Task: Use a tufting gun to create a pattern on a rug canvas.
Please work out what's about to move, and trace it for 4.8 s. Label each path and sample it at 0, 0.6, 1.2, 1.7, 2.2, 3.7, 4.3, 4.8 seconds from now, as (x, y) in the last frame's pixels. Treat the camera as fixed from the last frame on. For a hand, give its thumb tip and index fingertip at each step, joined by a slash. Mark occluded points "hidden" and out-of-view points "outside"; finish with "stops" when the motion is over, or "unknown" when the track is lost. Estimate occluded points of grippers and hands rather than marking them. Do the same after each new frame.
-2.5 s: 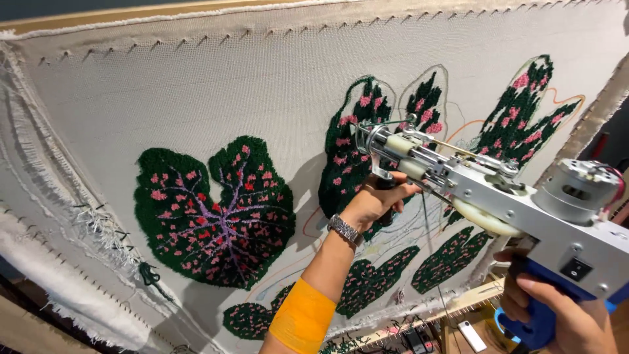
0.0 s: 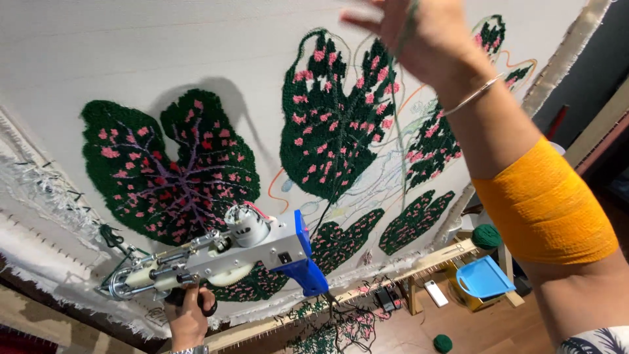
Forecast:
silver and blue tufting gun: (226, 261) (234, 267) (256, 260) (313, 222) (312, 245) (382, 198) (435, 214) (440, 216)
dark green yarn strand: (378, 93) (235, 326) (233, 314) (266, 299) (267, 306) hidden (335, 246) (338, 248)
left hand: (194, 282)/(197, 285) (195, 293)/(201, 300) (213, 283)/(213, 279) (258, 241)/(260, 250) (254, 260)/(253, 261) (308, 207)/(310, 205) (361, 212)/(344, 232) (367, 209)/(355, 237)
right hand: outside (317, 107)/(320, 101) (322, 119)/(327, 120) (323, 108)/(325, 104) (309, 108)/(316, 106) (416, 236)/(400, 231) (470, 263)/(462, 252) (476, 268)/(468, 254)

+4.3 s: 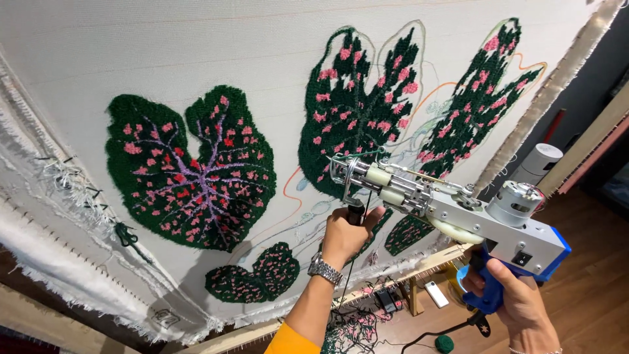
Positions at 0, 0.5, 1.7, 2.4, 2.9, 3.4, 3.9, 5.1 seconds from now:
silver and blue tufting gun: (457, 213) (463, 215) (465, 189) (465, 159) (461, 156) (426, 151) (421, 144) (475, 155)
dark green yarn strand: (356, 246) (360, 248) (358, 231) (356, 211) (357, 209) (343, 201) (346, 192) (374, 200)
left hand: (383, 211)/(364, 231) (390, 209)/(376, 236) (382, 176)/(382, 172) (390, 152)/(379, 157) (387, 151)/(375, 156) (367, 136)/(359, 142) (361, 127)/(358, 126) (389, 137)/(392, 140)
right hand: (492, 262)/(481, 250) (500, 266)/(488, 253) (504, 234)/(489, 223) (492, 207)/(471, 207) (489, 201)/(469, 202) (427, 195)/(424, 193) (414, 187)/(419, 189) (500, 209)/(488, 192)

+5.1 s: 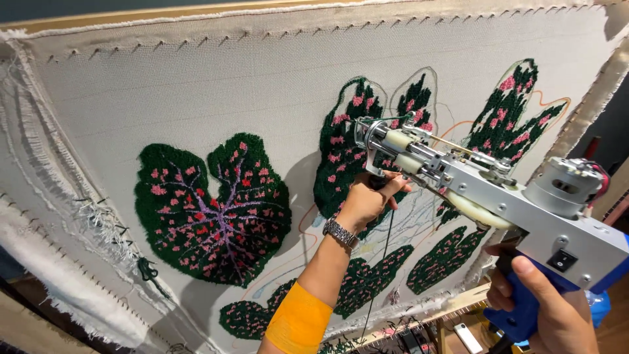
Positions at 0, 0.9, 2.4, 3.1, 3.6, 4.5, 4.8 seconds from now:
silver and blue tufting gun: (491, 200) (471, 191) (464, 192) (492, 203) (471, 190) (448, 191) (479, 196)
dark green yarn strand: (387, 241) (379, 243) (371, 237) (390, 250) (380, 240) (377, 240) (375, 245)
left hand: (401, 177)/(405, 180) (394, 185)/(394, 188) (383, 170)/(386, 167) (409, 193)/(403, 199) (399, 180)/(399, 185) (379, 160)/(380, 169) (392, 178)/(395, 180)
right hand: (520, 260)/(508, 239) (487, 243)/(471, 243) (472, 241)/(466, 231) (519, 261)/(495, 253) (486, 239)/(475, 237) (442, 236)/(446, 238) (497, 255)/(482, 246)

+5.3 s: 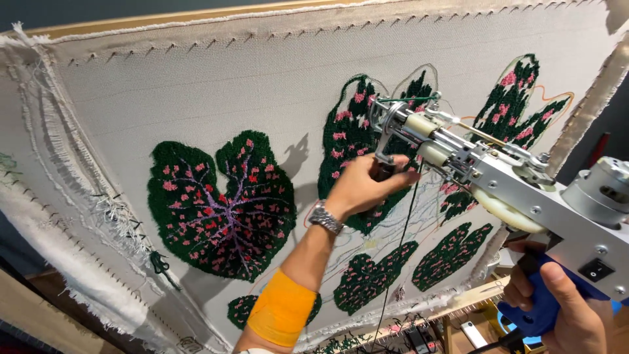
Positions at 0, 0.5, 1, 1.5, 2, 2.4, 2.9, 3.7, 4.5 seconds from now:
silver and blue tufting gun: (516, 197) (526, 202) (512, 206) (488, 196) (484, 187) (477, 184) (489, 193) (483, 186) (446, 178)
dark green yarn strand: (406, 226) (422, 229) (412, 225) (392, 237) (386, 240) (385, 235) (391, 234) (388, 236) (378, 230)
left hand: (411, 173)/(406, 166) (346, 130)/(347, 124) (351, 135)/(344, 123) (407, 188)/(404, 181) (403, 191)/(393, 197) (403, 190)/(401, 190) (411, 193)/(407, 192) (411, 186)/(409, 186) (391, 158)/(372, 184)
right hand: (547, 267)/(519, 253) (560, 278)/(533, 258) (538, 270)/(518, 256) (518, 247)/(493, 242) (512, 240)/(487, 237) (496, 232)/(477, 234) (515, 247)/(494, 243) (506, 236)/(493, 235) (448, 220)/(453, 220)

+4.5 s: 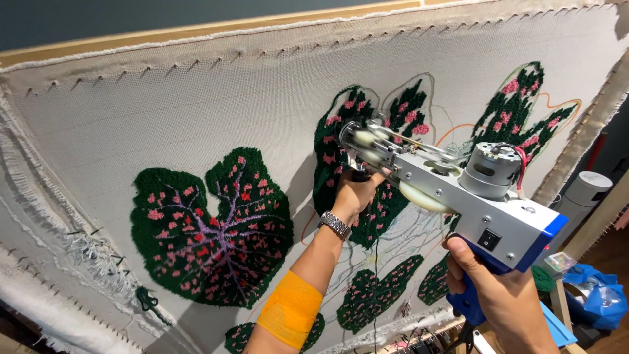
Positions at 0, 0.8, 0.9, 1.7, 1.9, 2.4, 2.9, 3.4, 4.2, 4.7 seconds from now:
silver and blue tufting gun: (447, 192) (487, 202) (505, 206) (491, 199) (473, 194) (450, 192) (482, 195) (532, 202) (529, 210) (503, 207)
dark green yarn strand: (376, 246) (389, 241) (393, 242) (390, 247) (384, 244) (381, 243) (386, 245) (414, 239) (421, 241) (398, 245)
left hand: (387, 170)/(368, 197) (400, 187)/(400, 187) (408, 188)/(408, 191) (407, 194)/(400, 204) (396, 182)/(392, 190) (385, 164)/(376, 184) (397, 176)/(397, 184) (421, 185)/(415, 178) (347, 145)/(337, 134) (370, 179)/(367, 180)
right hand: (453, 242)/(458, 240) (521, 263)/(499, 253) (534, 269)/(512, 259) (520, 257)/(501, 254) (493, 251)/(479, 246) (452, 244)/(456, 246) (501, 251)/(488, 242) (577, 277)/(540, 262) (576, 288)/(538, 277) (538, 267)/(511, 259)

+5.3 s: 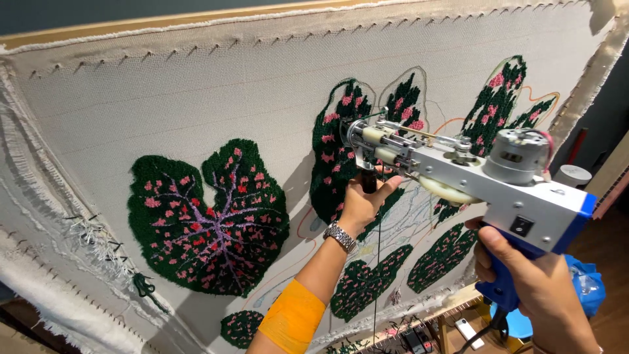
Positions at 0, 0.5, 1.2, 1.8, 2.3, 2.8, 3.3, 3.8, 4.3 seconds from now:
silver and blue tufting gun: (467, 184) (437, 182) (462, 190) (505, 199) (503, 198) (486, 198) (477, 199) (439, 190) (436, 180)
dark green yarn strand: (379, 236) (369, 232) (385, 231) (400, 234) (406, 230) (386, 239) (385, 238) (370, 237) (372, 232)
left hand: (398, 181)/(391, 174) (379, 159)/(377, 159) (383, 172)/(388, 174) (408, 189)/(405, 193) (337, 128)/(334, 122) (395, 191)/(392, 175) (406, 192)/(401, 187) (379, 173)/(374, 178) (379, 155)/(378, 156)
right hand: (486, 230)/(472, 226) (438, 224)/(443, 244) (474, 242)/(465, 236) (539, 263)/(513, 252) (535, 261)/(513, 254) (514, 254)/(494, 249) (502, 251)/(490, 247) (438, 236)/(437, 233) (438, 222)/(441, 221)

